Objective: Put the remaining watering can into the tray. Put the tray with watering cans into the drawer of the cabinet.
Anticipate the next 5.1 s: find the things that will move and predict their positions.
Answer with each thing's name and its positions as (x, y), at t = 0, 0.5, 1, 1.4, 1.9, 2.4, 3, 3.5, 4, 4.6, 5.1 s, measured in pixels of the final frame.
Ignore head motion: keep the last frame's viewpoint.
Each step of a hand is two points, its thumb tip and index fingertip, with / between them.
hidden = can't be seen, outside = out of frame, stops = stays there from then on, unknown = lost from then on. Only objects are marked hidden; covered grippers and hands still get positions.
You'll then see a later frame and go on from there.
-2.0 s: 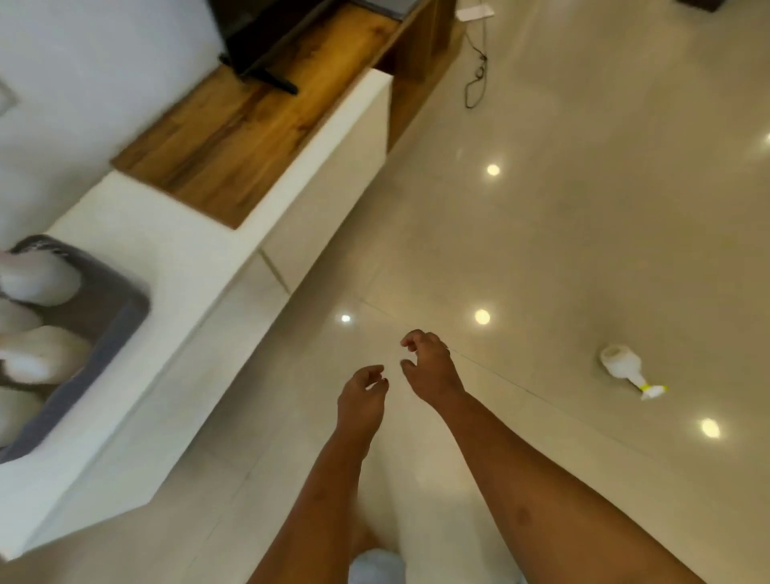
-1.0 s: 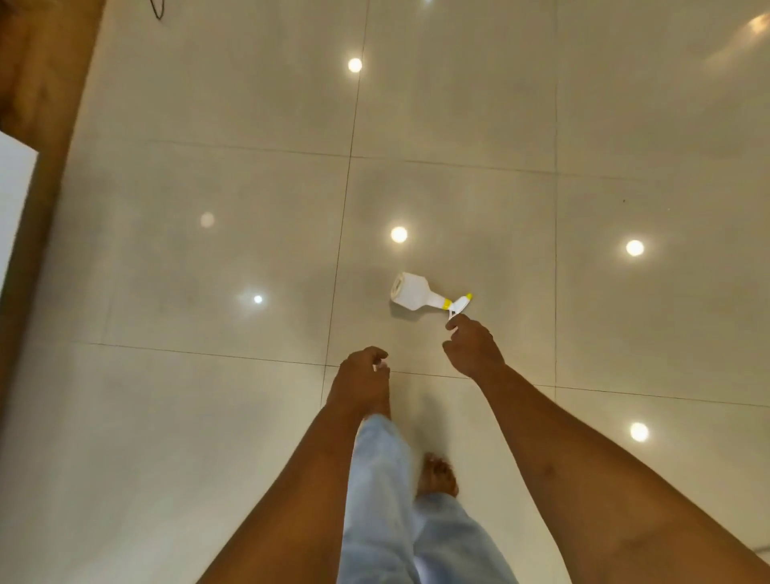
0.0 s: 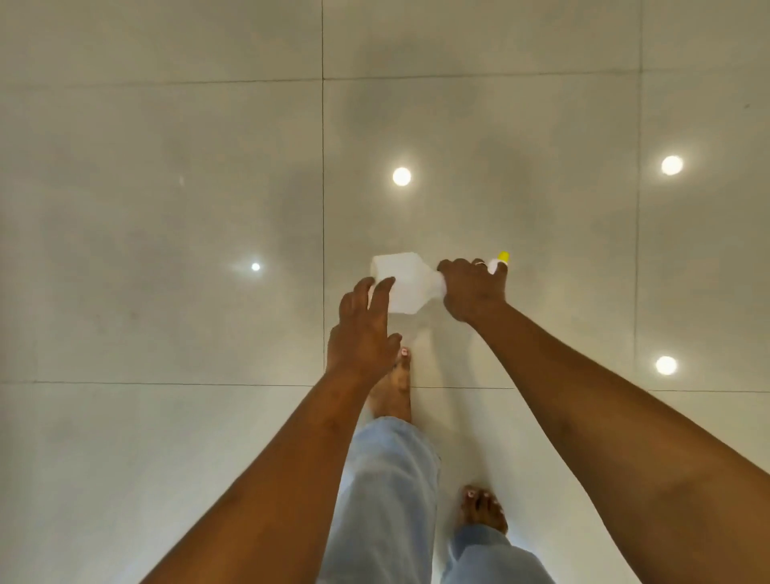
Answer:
white spray bottle with yellow nozzle: (421, 283) (154, 389) hidden hidden hidden outside outside outside outside stops
left hand: (399, 331)/(387, 276) (229, 508)/(58, 405) unknown
right hand: (457, 289)/(445, 275) (176, 357)/(2, 232) unknown

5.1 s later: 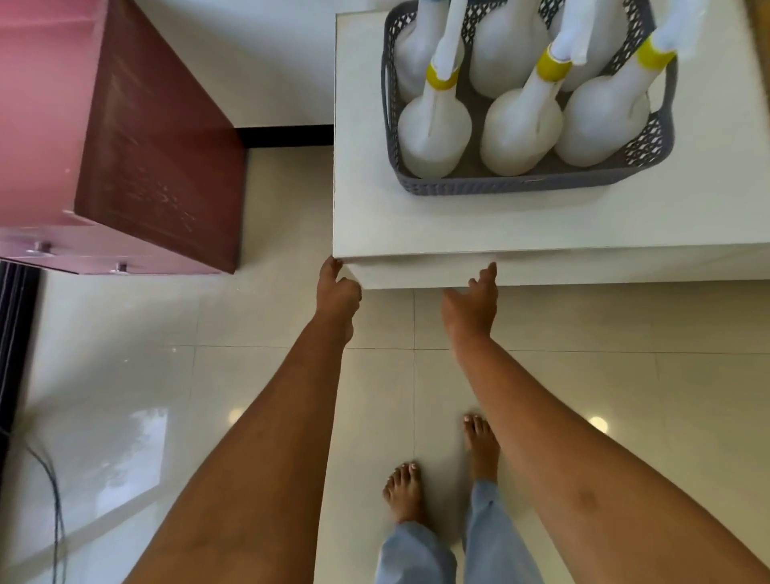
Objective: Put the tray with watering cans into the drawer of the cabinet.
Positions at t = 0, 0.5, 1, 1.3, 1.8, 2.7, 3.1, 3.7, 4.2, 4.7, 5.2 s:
white spray bottle with yellow nozzle: (616, 99) (616, 99) (616, 99) (616, 99) (616, 99) (616, 99) (616, 99) (616, 99) (616, 99) (616, 100) (646, 175)
gray perforated tray of spray bottles: (527, 102) (527, 102) (527, 102) (527, 102) (527, 102) (527, 102) (527, 102) (527, 102) (517, 102) (512, 106) (534, 167)
white cabinet drawer: (541, 269) (541, 269) (542, 278) (546, 299) (546, 332) (550, 394) (544, 381) (534, 384) stops
left hand: (352, 300)/(343, 259) (352, 293)/(344, 253) (345, 304)/(343, 266) (358, 344)/(342, 311) (438, 452)/(421, 381) (479, 563)/(428, 493) (488, 547)/(431, 493) (392, 196)/(376, 199) (367, 52)/(365, 101) (388, 25)/(410, 70) (401, 97)/(422, 131)
right hand: (455, 296)/(494, 262) (450, 276)/(472, 253) (447, 298)/(485, 264) (475, 324)/(478, 283) (524, 421)/(517, 364) (537, 552)/(520, 492) (538, 543)/(518, 510) (651, 208)/(662, 190) (684, 75)/(690, 65) (668, 68)/(645, 67) (703, 140)/(685, 125)

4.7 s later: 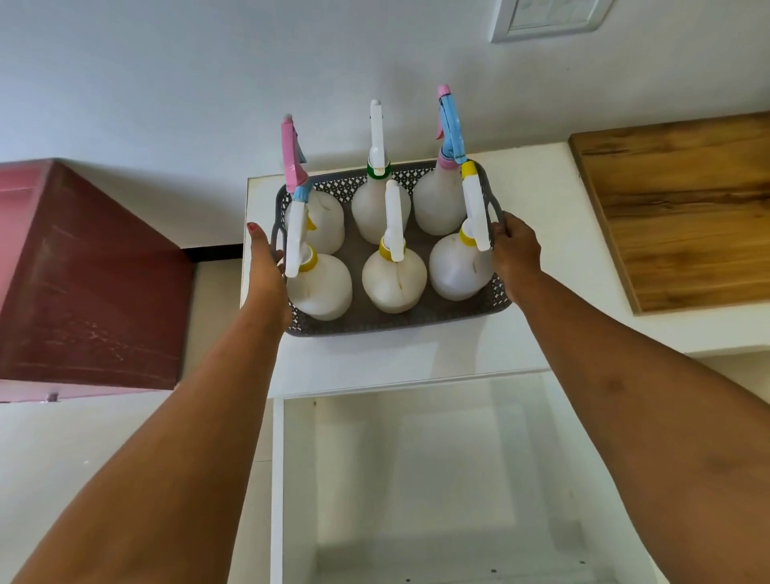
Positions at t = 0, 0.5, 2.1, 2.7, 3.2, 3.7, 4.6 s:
white spray bottle with yellow nozzle: (464, 253) (488, 324) (484, 510) (479, 509) (478, 517) (478, 517) (470, 468)
gray perforated tray of spray bottles: (390, 253) (403, 313) (417, 488) (417, 486) (417, 492) (417, 492) (412, 447)
white cabinet drawer: (445, 488) (445, 488) (445, 488) (445, 488) (445, 488) (461, 545) (454, 501)
left hand: (253, 222)/(291, 238) (252, 292)/(294, 297) (317, 484)/(332, 480) (323, 480)/(339, 481) (295, 532)/(296, 531) outside outside
right hand: (501, 227)/(489, 222) (530, 291)/(519, 275) (513, 484)/(511, 465) (513, 488)/(509, 465) (515, 532)/(529, 494) outside (521, 581)/(517, 572)

